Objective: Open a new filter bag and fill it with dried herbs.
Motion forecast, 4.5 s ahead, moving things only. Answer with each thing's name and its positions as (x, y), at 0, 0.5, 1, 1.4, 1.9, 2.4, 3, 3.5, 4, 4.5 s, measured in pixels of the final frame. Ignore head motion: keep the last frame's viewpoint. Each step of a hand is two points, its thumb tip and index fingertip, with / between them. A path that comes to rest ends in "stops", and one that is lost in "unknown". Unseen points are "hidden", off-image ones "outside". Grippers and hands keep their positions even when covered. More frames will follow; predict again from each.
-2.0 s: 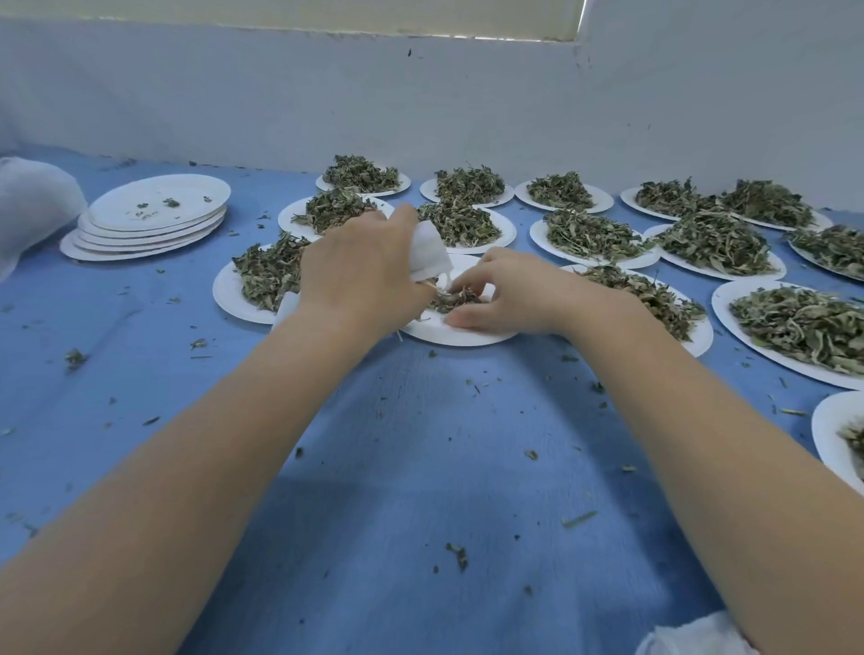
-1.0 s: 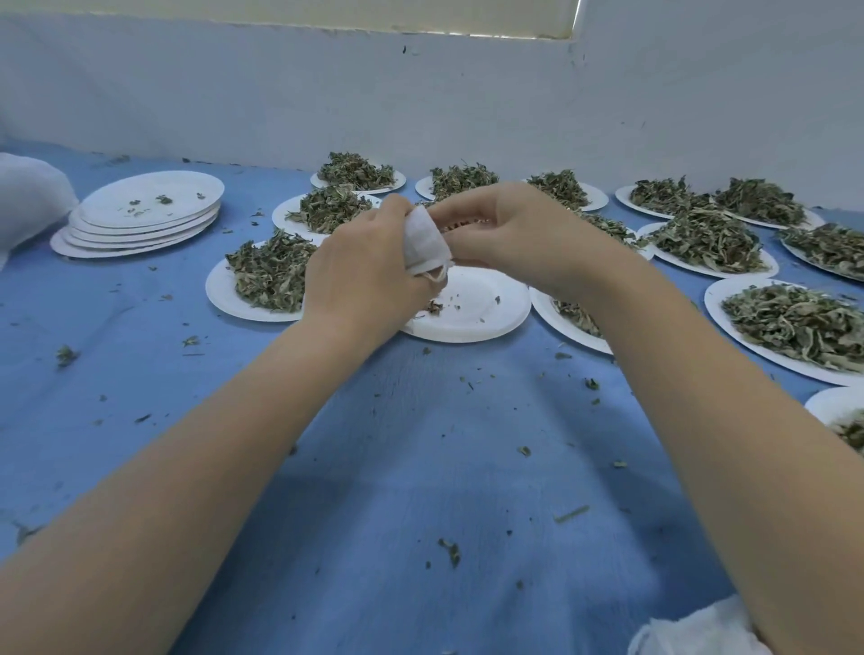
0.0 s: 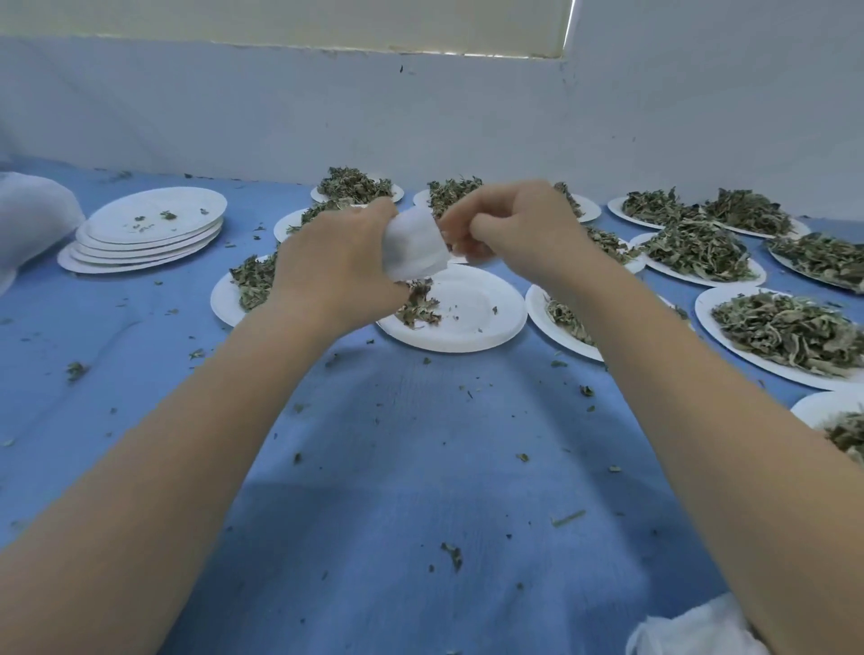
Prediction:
white filter bag: (412, 244) (386, 232) (391, 246) (390, 253) (398, 259) (414, 248) (418, 247) (399, 240) (401, 237) (392, 264)
small bunch of dried herbs: (417, 304) (417, 304) (441, 306) (443, 288) (444, 264) (450, 224) hidden hidden hidden hidden
left hand: (389, 274)/(381, 229) (363, 261)/(353, 225) (364, 276)/(356, 245) (362, 278)/(354, 252) (376, 288)/(365, 256) (413, 284)/(390, 249) (424, 282)/(403, 239) (429, 268)/(400, 249) (438, 257)/(397, 223) (416, 316)/(375, 263)
right hand: (487, 231)/(441, 228) (454, 280)/(402, 283) (407, 309)/(402, 293) (402, 300)/(417, 302) (427, 251)/(429, 262) (422, 233)/(421, 245) (424, 242)/(423, 239) (433, 236)/(402, 227) (413, 232)/(393, 235) (437, 322)/(475, 264)

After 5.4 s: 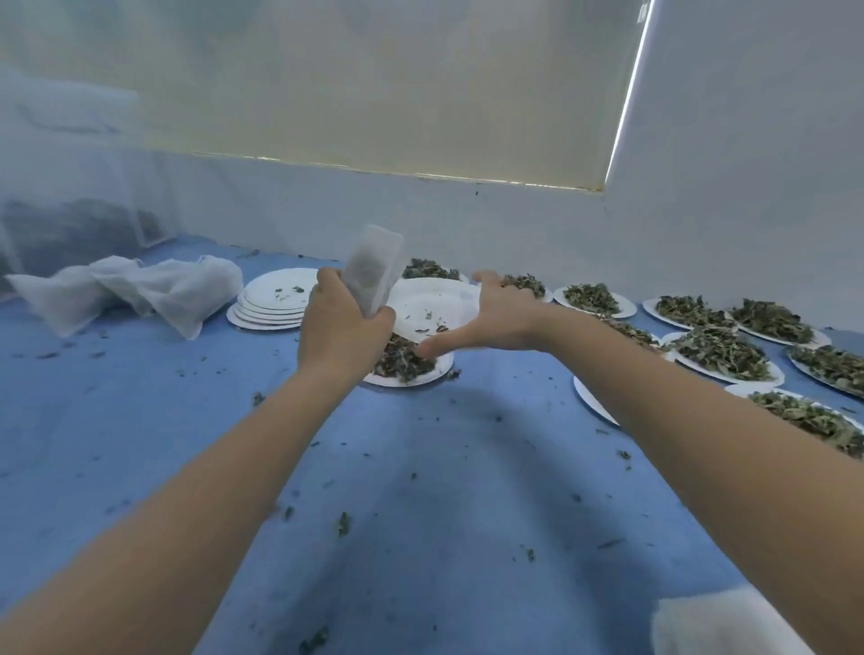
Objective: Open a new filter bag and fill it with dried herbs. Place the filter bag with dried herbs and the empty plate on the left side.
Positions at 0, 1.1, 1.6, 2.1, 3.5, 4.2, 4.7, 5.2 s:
white filter bag: (370, 273) (209, 266) (208, 288) stops
white paper plate: (429, 309) (279, 284) (292, 288) stops
white filter bag: hidden hidden hidden outside (573, 471) (524, 372) (534, 358) (471, 363)
left hand: (379, 303)/(348, 282) (206, 293)/(187, 254) (380, 362)/(391, 317) outside/(768, 597) (570, 331)/(580, 350) (525, 308)/(529, 286) (503, 386)/(530, 288) (431, 384)/(442, 326)
right hand: (417, 354)/(466, 277) (256, 294)/(306, 267) (374, 344)/(388, 301) (783, 631)/(745, 585) (604, 387)/(621, 406) (535, 316)/(508, 345) (600, 246)/(497, 324) (455, 273)/(418, 330)

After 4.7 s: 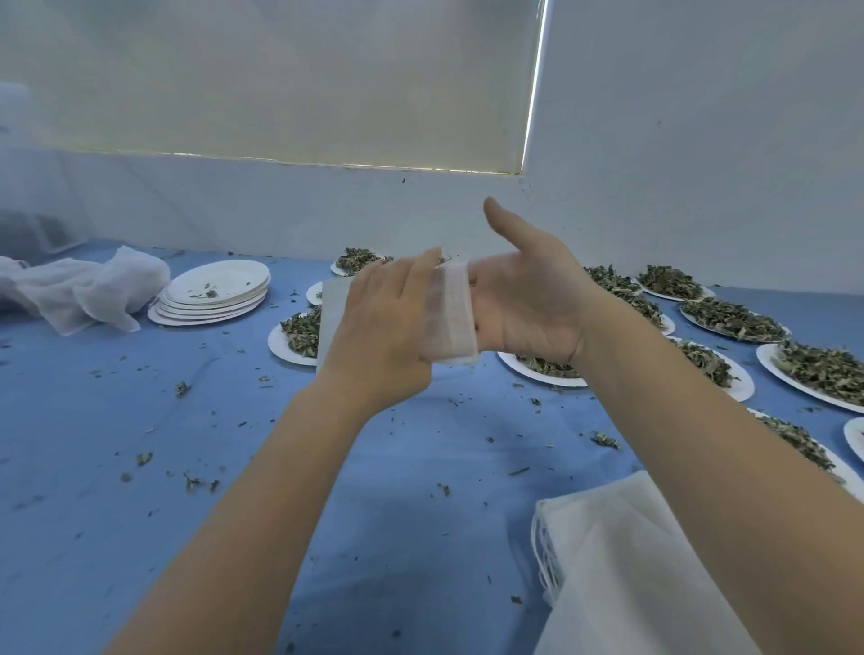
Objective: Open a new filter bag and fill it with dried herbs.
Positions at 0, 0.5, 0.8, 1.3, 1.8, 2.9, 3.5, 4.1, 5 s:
white filter bag: (435, 315) (382, 326) (261, 324) (272, 339) (274, 340) (296, 312) (285, 314) (272, 319) (290, 321)
left hand: (415, 346)/(430, 254) (349, 352)/(356, 297) (240, 340)/(237, 297) (259, 350)/(257, 310) (267, 351)/(261, 308) (306, 318)/(287, 293) (289, 323)/(268, 290) (275, 330)/(261, 296) (297, 328)/(282, 294)
right hand: (473, 206)/(395, 285) (355, 242)/(324, 296) (333, 288)/(331, 292) (309, 339)/(327, 312) (332, 312)/(335, 309) (312, 312)/(282, 310) (308, 291)/(301, 269) (315, 340)/(309, 334) (308, 324)/(269, 317)

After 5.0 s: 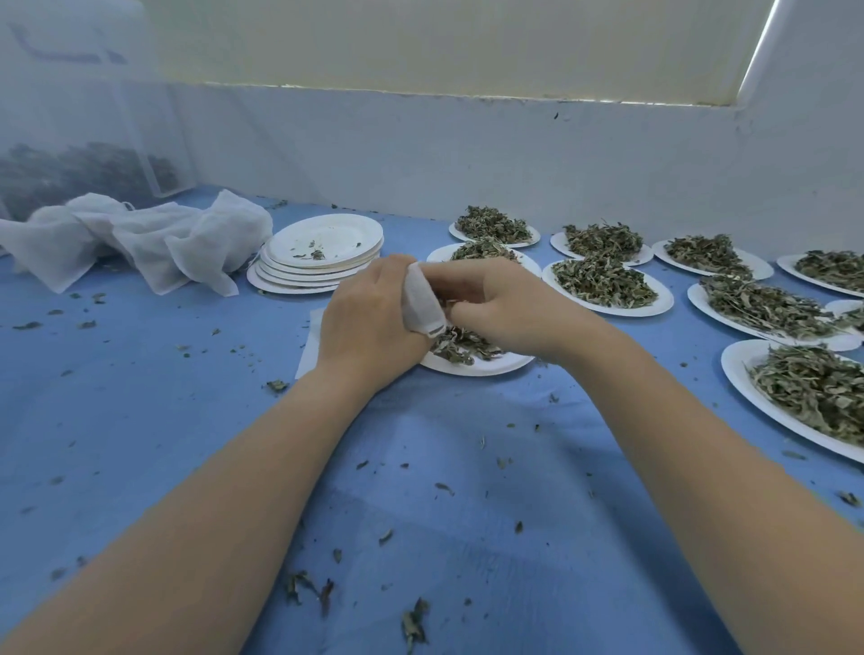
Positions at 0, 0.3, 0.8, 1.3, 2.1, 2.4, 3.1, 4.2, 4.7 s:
white filter bag: (419, 303) (424, 305) (414, 300) (411, 300) (430, 311) (423, 304) (422, 300) (404, 290) (430, 308)
heap of dried herbs: (462, 343) (462, 343) (458, 325) (473, 313) (467, 348) (467, 348) (467, 348) (459, 311) (466, 345)
left hand: (427, 314)/(412, 264) (423, 319)/(411, 283) (404, 318)/(388, 270) (400, 319)/(389, 266) (429, 324)/(425, 276) (426, 316)/(412, 267) (426, 300)/(407, 269) (381, 307)/(372, 262) (419, 325)/(413, 284)
right hand: (451, 313)/(399, 298) (425, 293)/(421, 285) (455, 331)/(472, 304) (472, 271)/(475, 263) (430, 300)/(429, 305) (436, 319)/(412, 296) (431, 302)/(398, 292) (473, 295)/(463, 285) (432, 307)/(434, 317)

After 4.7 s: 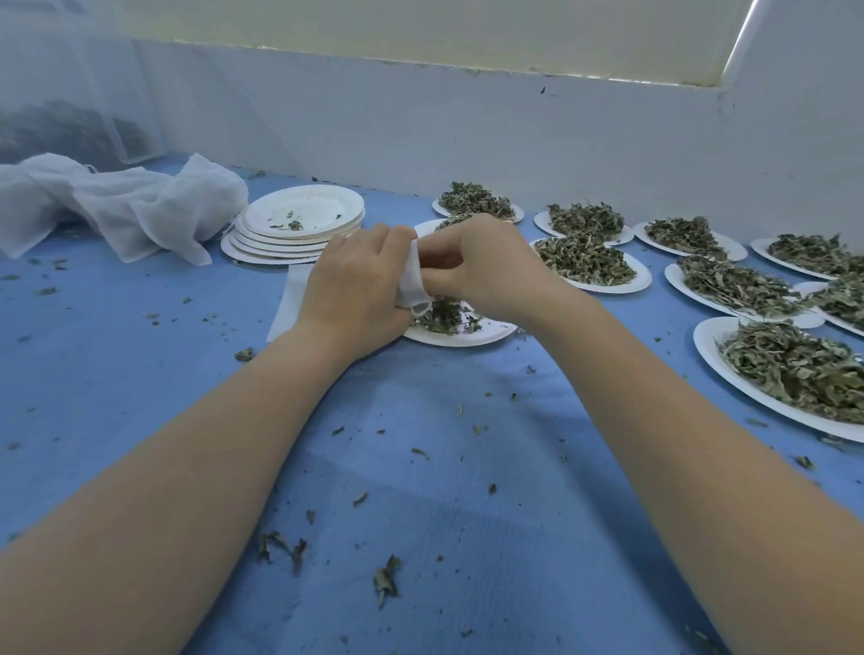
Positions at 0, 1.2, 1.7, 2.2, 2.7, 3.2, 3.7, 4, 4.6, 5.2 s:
white filter bag: (410, 280) (402, 270) (411, 273) (410, 265) (372, 240) (384, 246) (403, 263) (414, 262) (405, 279) (395, 265)
heap of dried herbs: (445, 316) (432, 276) (445, 316) (445, 316) (445, 316) (427, 294) (453, 247) (451, 294) (447, 292) (443, 290)
left hand: (400, 296)/(393, 254) (396, 276)/(385, 234) (418, 286)/(404, 242) (424, 284)/(408, 205) (358, 259)/(335, 215) (364, 267)/(350, 218) (364, 281)/(365, 237) (407, 287)/(390, 238) (405, 271)/(416, 218) (406, 287)/(382, 233)
right hand: (411, 277)/(414, 287) (434, 253)/(418, 239) (411, 274)/(414, 291) (405, 271)/(395, 284) (426, 293)/(427, 267) (431, 318)/(436, 298) (463, 250)/(458, 243) (427, 255)/(416, 257) (415, 281)/(395, 300) (438, 297)/(436, 276)

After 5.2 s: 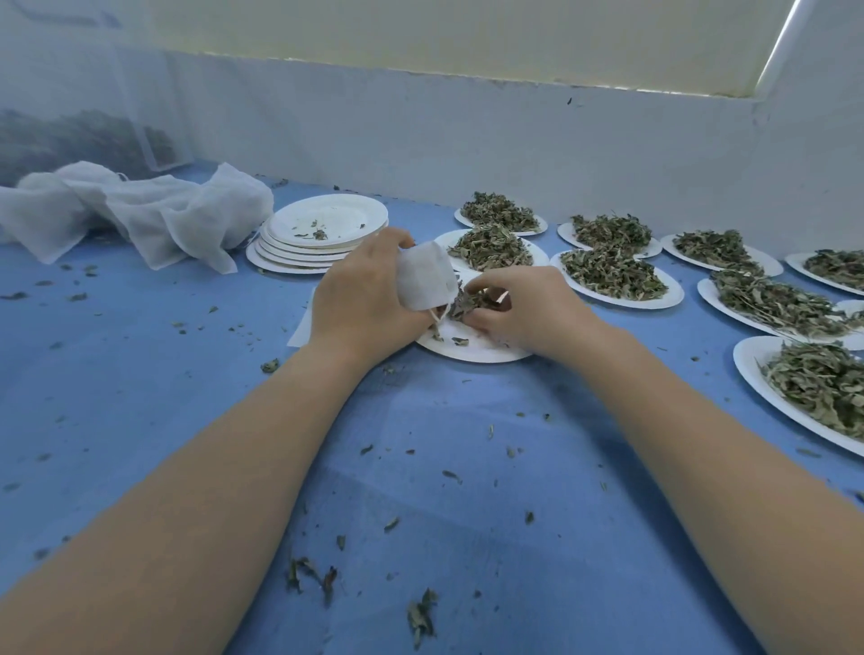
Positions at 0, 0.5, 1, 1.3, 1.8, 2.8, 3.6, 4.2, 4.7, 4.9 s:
white filter bag: (423, 277) (419, 275) (441, 280) (443, 279) (441, 275) (405, 248) (439, 274) (429, 266) (434, 272) (408, 257)
heap of dried herbs: (470, 303) (486, 248) (478, 324) (478, 324) (478, 324) (453, 311) (484, 295) hidden hidden hidden
left hand: (433, 299)/(410, 245) (418, 290)/(402, 241) (450, 295)/(428, 241) (453, 296)/(429, 249) (460, 292)/(428, 234) (390, 265)/(370, 235) (431, 297)/(416, 255) (449, 291)/(418, 231) (442, 281)/(420, 247) (390, 274)/(375, 235)
right hand: (464, 310)/(462, 288) (501, 241)/(495, 226) (454, 273)/(442, 268) (455, 284)/(432, 276) (436, 274)/(418, 287) (439, 329)/(450, 299) (460, 269)/(451, 263) (447, 280)/(420, 260) (420, 288)/(416, 295) (470, 254)/(450, 256)

